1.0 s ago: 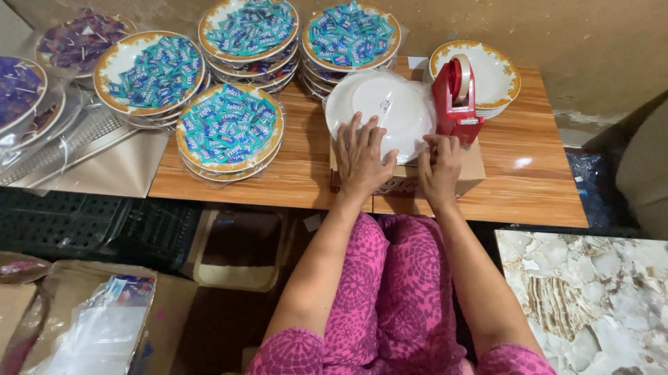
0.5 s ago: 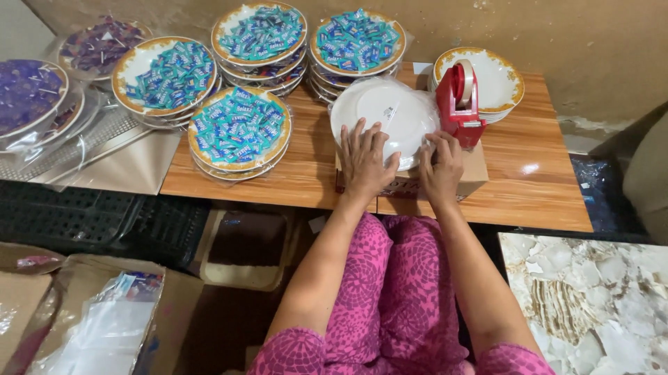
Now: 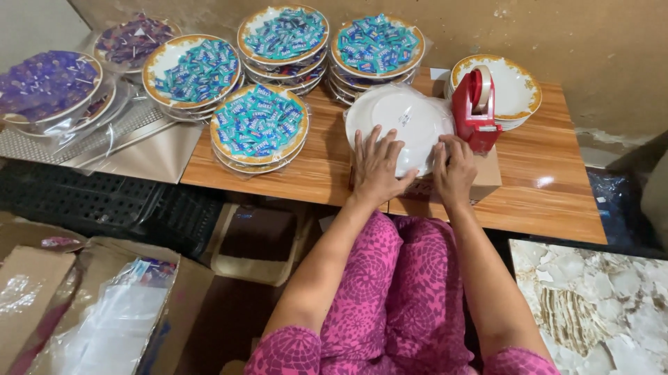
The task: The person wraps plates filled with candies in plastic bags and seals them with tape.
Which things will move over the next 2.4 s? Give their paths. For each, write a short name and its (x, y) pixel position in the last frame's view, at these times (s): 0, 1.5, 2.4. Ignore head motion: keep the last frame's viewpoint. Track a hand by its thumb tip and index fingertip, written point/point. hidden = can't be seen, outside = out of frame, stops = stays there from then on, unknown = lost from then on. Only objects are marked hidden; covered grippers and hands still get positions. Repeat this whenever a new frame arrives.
plastic-wrapped plate of blue candies: (400, 129) (395, 163) (375, 141)
left hand: (415, 172)/(402, 146) (387, 183)/(405, 173) (315, 138)/(320, 142)
right hand: (441, 144)/(440, 139) (480, 143)/(453, 127) (430, 112)/(420, 115)

